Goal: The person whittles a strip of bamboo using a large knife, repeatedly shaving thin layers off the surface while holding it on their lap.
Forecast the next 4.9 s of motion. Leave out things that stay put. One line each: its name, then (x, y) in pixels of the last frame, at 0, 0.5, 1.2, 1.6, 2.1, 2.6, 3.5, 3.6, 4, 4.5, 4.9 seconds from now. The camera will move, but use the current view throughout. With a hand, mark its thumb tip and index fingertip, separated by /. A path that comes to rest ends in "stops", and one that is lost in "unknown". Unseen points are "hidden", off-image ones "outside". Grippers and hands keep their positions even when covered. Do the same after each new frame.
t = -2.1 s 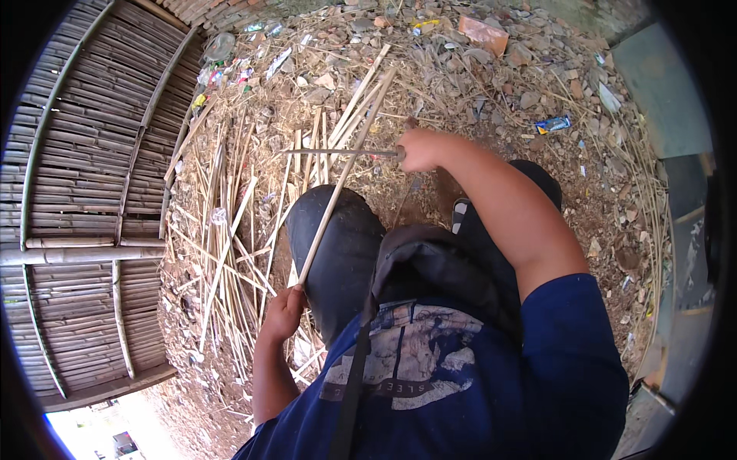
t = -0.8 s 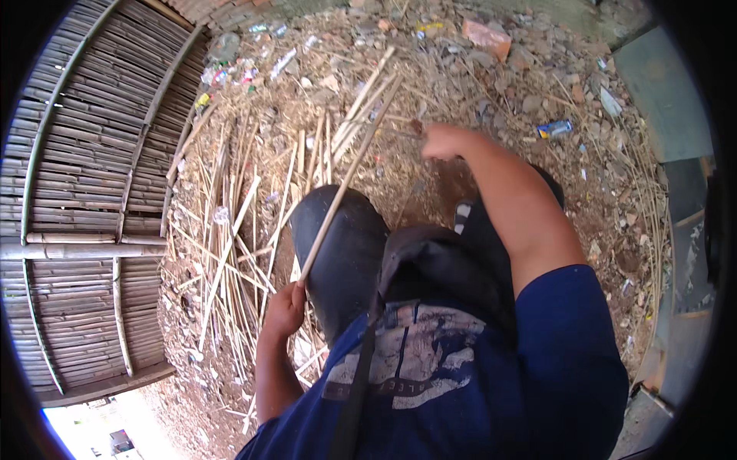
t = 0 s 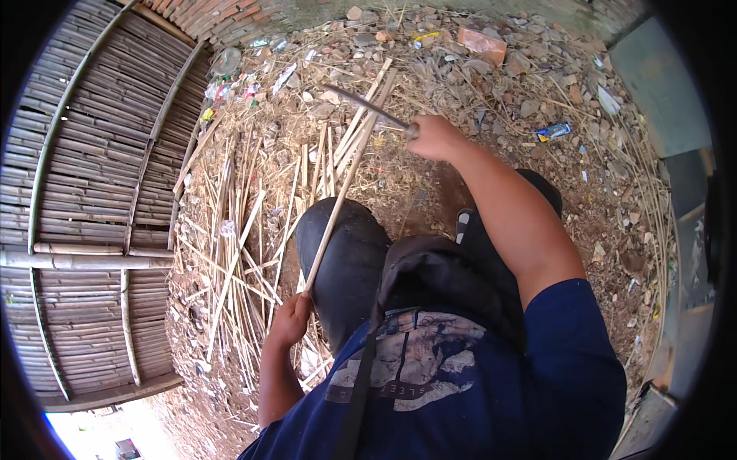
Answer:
large knife: (373, 109) (345, 160) (347, 183) (344, 201) (348, 197) (349, 186) (347, 193) (352, 161) (359, 158) (351, 165) (340, 215)
thin bamboo strip: (348, 182) (350, 180) (349, 190) (358, 188) (362, 191) (359, 183) (352, 192) stops
right hand: (412, 144)/(419, 139) (399, 180)/(403, 162) (407, 187)/(402, 179) (409, 188)/(402, 180) (411, 193)/(404, 182) (412, 181)/(406, 175) (407, 188)/(403, 180) (411, 182)/(408, 174) (415, 171)/(410, 163) (411, 178)/(403, 170) (403, 189)/(396, 184)

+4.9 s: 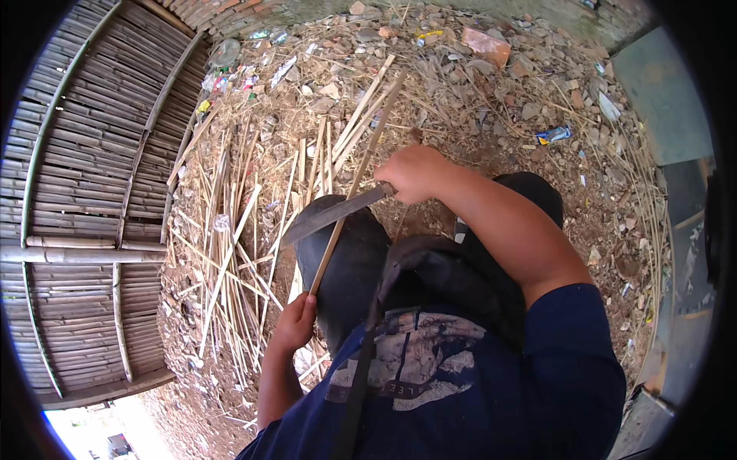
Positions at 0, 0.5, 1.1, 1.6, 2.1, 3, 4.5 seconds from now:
large knife: (340, 210) (340, 208) (348, 196) (348, 196) (372, 166) (337, 207) (369, 150)
left hand: (312, 296)/(314, 310) (312, 299)/(310, 310) (312, 302)/(307, 312) (313, 301)/(308, 309) (313, 296)/(308, 305) (311, 296)/(305, 304) (295, 311)/(291, 320)
right hand: (406, 186)/(398, 181) (406, 180)/(399, 177) (413, 185)/(406, 177) (421, 185)/(411, 182) (425, 182)/(420, 169) (408, 194)/(403, 187) (425, 164)/(418, 157)

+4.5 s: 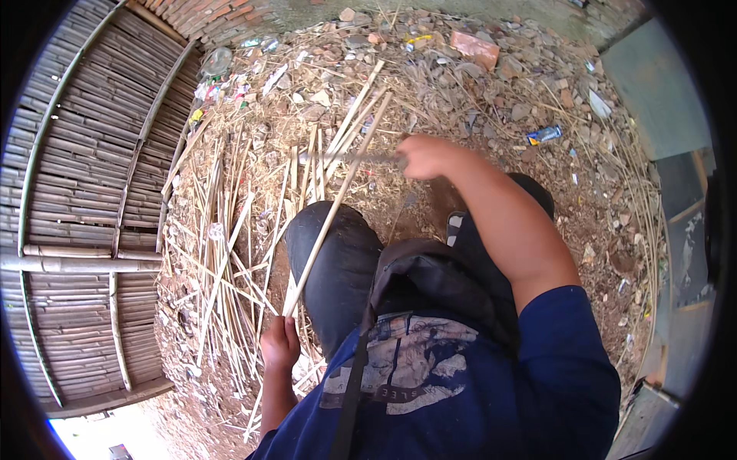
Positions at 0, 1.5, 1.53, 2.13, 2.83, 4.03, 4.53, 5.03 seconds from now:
large knife: (357, 158) (380, 118) (373, 121) (365, 174) (358, 160) (340, 190) (336, 202) (341, 196)
thin bamboo strip: (337, 202) (330, 215) (329, 215) (343, 197) (340, 203) (336, 201) (338, 205) (352, 203)
left hand: (289, 319)/(287, 328) (274, 319)/(271, 327) (274, 319)/(271, 327) (303, 282)/(292, 289) (297, 283)/(292, 297) (302, 283)/(300, 296) stops
right hand: (412, 170)/(406, 163) (428, 153)/(427, 147) (427, 154)/(425, 148) (417, 187)/(410, 174) (405, 185)/(402, 174) (407, 184)/(396, 178) (399, 191)/(395, 189) (410, 190)/(399, 183)

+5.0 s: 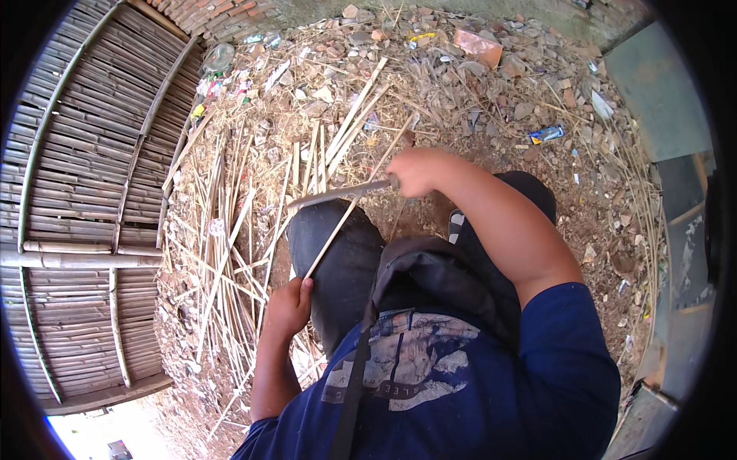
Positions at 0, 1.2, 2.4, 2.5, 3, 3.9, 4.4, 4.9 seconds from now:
large knife: (344, 191) (380, 136) (461, 126) (462, 131) (458, 138) (438, 138) stops
thin bamboo strip: (357, 198) (330, 198) (263, 250) (264, 247) (260, 240) stops
thin bamboo strip: hidden hidden (325, 234) (325, 234) (325, 234) (325, 234) (320, 231) (311, 216)
left hand: (309, 279)/(304, 293) (308, 281)/(303, 294) (323, 320)/(306, 314) (317, 317)/(302, 312) (309, 319)/(296, 316) (325, 302)/(315, 300) (329, 300)/(325, 302) (318, 302)/(313, 306)
right hand: (414, 186)/(403, 179) (420, 159)/(418, 147) (476, 150)/(484, 134) (481, 151)/(492, 137) (484, 159)/(493, 144) (488, 168)/(496, 154) (484, 169)/(491, 152) (476, 168)/(481, 148)

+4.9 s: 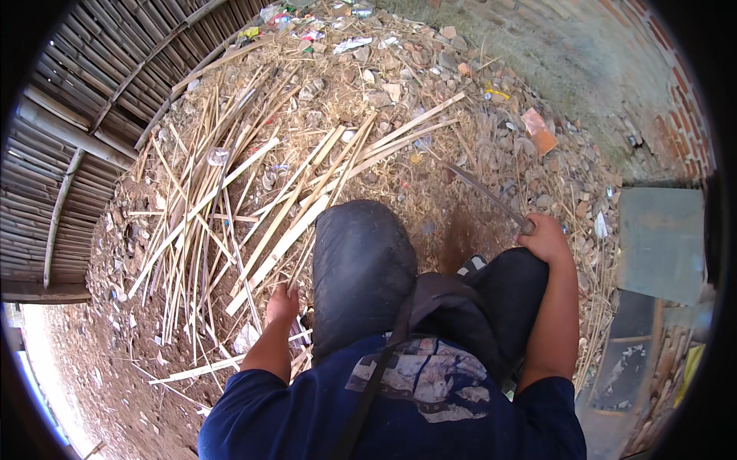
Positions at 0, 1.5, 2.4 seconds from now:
large knife: (492, 197) (438, 168) (490, 120)
thin bamboo strip: (330, 201) (429, 136) (473, 157)
left hand: (296, 288)/(286, 288) (340, 265)/(330, 259) (367, 281)/(354, 284)
right hand: (517, 240)/(524, 225) (490, 211)/(495, 197) (501, 186)/(502, 175)

